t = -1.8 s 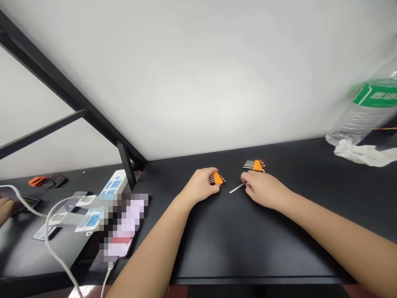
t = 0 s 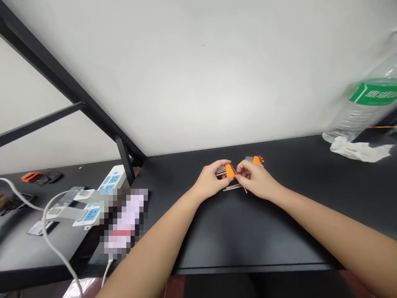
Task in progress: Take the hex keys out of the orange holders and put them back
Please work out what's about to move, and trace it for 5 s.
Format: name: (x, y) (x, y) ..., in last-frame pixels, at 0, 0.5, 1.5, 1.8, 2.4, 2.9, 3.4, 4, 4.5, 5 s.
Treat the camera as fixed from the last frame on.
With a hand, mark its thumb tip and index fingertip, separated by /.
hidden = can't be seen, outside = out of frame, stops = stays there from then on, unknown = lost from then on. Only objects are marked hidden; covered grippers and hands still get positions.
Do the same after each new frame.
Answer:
medium-large silver hex key: (234, 172) (238, 171) (234, 185) stops
medium silver hex key: hidden hidden (234, 170) (239, 178) (236, 183) hidden hidden hidden (236, 184) (236, 184)
medium-small silver hex key: hidden hidden hidden hidden hidden (235, 170) (237, 169) (236, 167) (234, 164) (238, 182)
left hand: (232, 180)/(231, 164) (228, 179)/(229, 165) (232, 181)/(232, 166) (225, 177)/(226, 162) (226, 178)/(227, 163) (235, 180)/(235, 165) (236, 180)/(236, 165) (234, 174)/(236, 164) (228, 175)/(229, 163) (224, 173)/(225, 162)
right hand: (237, 178)/(239, 176) (248, 175)/(249, 174) (238, 172)/(237, 171) (247, 175)/(246, 177) (244, 187)/(235, 186) (236, 172)/(235, 169) (238, 175)/(236, 166) (237, 173)/(236, 166) (242, 168)/(239, 166) (245, 185)/(244, 187)

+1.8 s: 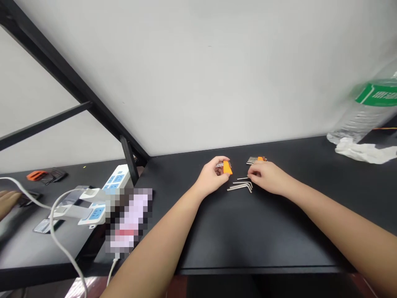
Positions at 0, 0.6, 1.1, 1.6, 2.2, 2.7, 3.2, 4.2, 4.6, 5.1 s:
orange hex key holder: (227, 168) (229, 168) (237, 171) (239, 172) (239, 168) (234, 168) (230, 168) (234, 170) (233, 169) (236, 171)
medium-small silver hex key: hidden hidden (241, 170) (242, 169) (242, 167) (239, 164) (243, 182) stops
small silver hex key: hidden hidden hidden hidden hidden hidden hidden (243, 165) (243, 178) (244, 181)
left hand: (230, 176)/(231, 161) (232, 177)/(232, 162) (241, 180)/(240, 165) (241, 180)/(242, 164) (240, 174)/(241, 164) (233, 174)/(234, 162) (230, 173)/(230, 161) (233, 174)/(235, 164) (232, 173)/(233, 163) (236, 175)/(237, 165)
right hand: (252, 175)/(251, 177) (249, 187)/(240, 185) (241, 172)/(240, 169) (243, 175)/(241, 166) (243, 173)/(242, 166) (247, 168)/(244, 166) (250, 185)/(249, 187) (253, 169)/(249, 167) (250, 183)/(251, 184) (245, 173)/(245, 173)

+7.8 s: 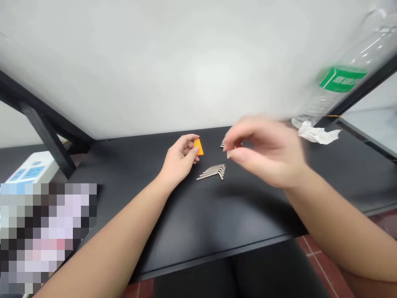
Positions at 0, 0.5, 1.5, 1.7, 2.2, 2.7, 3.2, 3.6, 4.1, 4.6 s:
largest silver hex key: (210, 175) (204, 176) (210, 151) (206, 155) (201, 159) (200, 156) (200, 154) (202, 155) hidden hidden
large silver hex key: (211, 173) (211, 173) (211, 173) (211, 173) (211, 173) (209, 175) (208, 166) (211, 149) (208, 155) (206, 155)
left hand: (200, 149)/(199, 139) (196, 152)/(195, 135) (204, 149)/(199, 139) (205, 151)/(201, 141) (205, 161)/(205, 141) (198, 157)/(200, 142) (198, 156)/(199, 140) (202, 157)/(201, 141) (207, 161)/(207, 145) (207, 161)/(204, 145)
right hand: (224, 159)/(225, 163) (218, 174)/(218, 176) (220, 151)/(215, 153) (211, 158)/(207, 153) (206, 159)/(208, 162) (223, 170)/(222, 173) (218, 165)/(218, 167) (220, 148)/(219, 151) (216, 156)/(206, 155) (213, 156)/(207, 157)

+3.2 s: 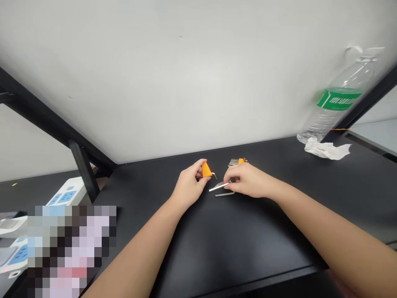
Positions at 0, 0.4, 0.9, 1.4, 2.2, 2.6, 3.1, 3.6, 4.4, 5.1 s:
orange hex key holder: (206, 170) (208, 172) (213, 174) (212, 174) (207, 170) (210, 172) (216, 177) (213, 177) stops
large silver hex key: (219, 187) (221, 171) (218, 177) (216, 177) hidden hidden hidden hidden hidden hidden
medium-large silver hex key: (225, 195) (225, 195) (225, 195) (225, 195) (223, 195) (222, 170) (218, 178) (221, 174) hidden hidden
medium silver hex key: (223, 187) (223, 187) (223, 187) (223, 187) (223, 187) (223, 187) (223, 187) (223, 187) (221, 185) (224, 168)
left hand: (209, 177)/(209, 161) (213, 178)/(211, 163) (218, 182)/(217, 167) (218, 182)/(214, 166) (208, 179)/(209, 162) (213, 179)/(214, 165) (218, 185)/(219, 170) (217, 184)/(217, 168) (216, 183)/(215, 166) (215, 181)/(214, 166)
right hand: (228, 185)/(229, 188) (229, 169)/(228, 172) (226, 177)/(216, 176) (223, 177)/(217, 178) (231, 194)/(233, 198) (231, 173)/(229, 177) (228, 176)/(227, 182) (230, 174)/(226, 179) (231, 183)/(232, 187) (234, 171)/(231, 174)

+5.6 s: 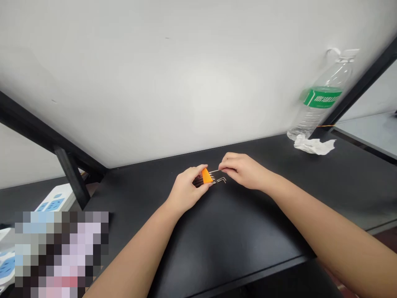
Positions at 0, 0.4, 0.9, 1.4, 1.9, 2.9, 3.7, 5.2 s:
orange hex key holder: (207, 175) (208, 178) (210, 179) (205, 174) (206, 174) (208, 177) (208, 176) (214, 183)
medium-small silver hex key: (218, 182) (217, 182) (216, 182) (215, 182) (216, 181) (216, 170) (215, 170) (217, 178)
left hand: (209, 183)/(208, 167) (210, 185)/(210, 169) (212, 186)/(213, 171) (209, 181)/(206, 165) (209, 181)/(206, 165) (211, 185)/(209, 168) (211, 184)/(210, 167) (216, 190)/(219, 174)
right hand: (225, 169)/(220, 173) (224, 172)/(217, 177) (221, 172)/(215, 175) (227, 181)/(228, 186) (225, 180)/(224, 182) (226, 168)/(223, 173) (225, 168)/(220, 173) (217, 178)/(218, 175)

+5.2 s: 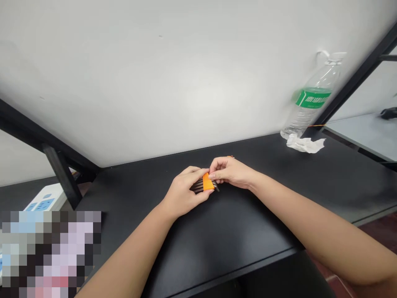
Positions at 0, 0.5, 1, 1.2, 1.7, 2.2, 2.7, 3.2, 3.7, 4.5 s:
orange hex key holder: (208, 182) (205, 179) (196, 173) (198, 174) (201, 176) (203, 180) (208, 185) (204, 180) stops
small silver hex key: hidden hidden (212, 181) (215, 184) (209, 170) (209, 172) hidden hidden hidden hidden
smallest silver hex key: hidden hidden (212, 177) (212, 177) (212, 177) (212, 177) (215, 178) (217, 179) (209, 171) (211, 168)
left hand: (209, 189)/(212, 173) (207, 185)/(207, 172) (198, 180)/(198, 164) (200, 181)/(200, 166) (201, 184)/(203, 169) (204, 187)/(206, 175) (206, 190)/(212, 180) (205, 186)/(207, 172) stops
right hand: (210, 177)/(212, 174) (208, 174)/(210, 176) (223, 181)/(223, 183) (226, 186)/(226, 186) (220, 172)/(219, 175) (219, 171)/(216, 177) (213, 178)/(207, 181) (227, 182)/(226, 184) (221, 172)/(218, 175) (221, 169)/(215, 173)

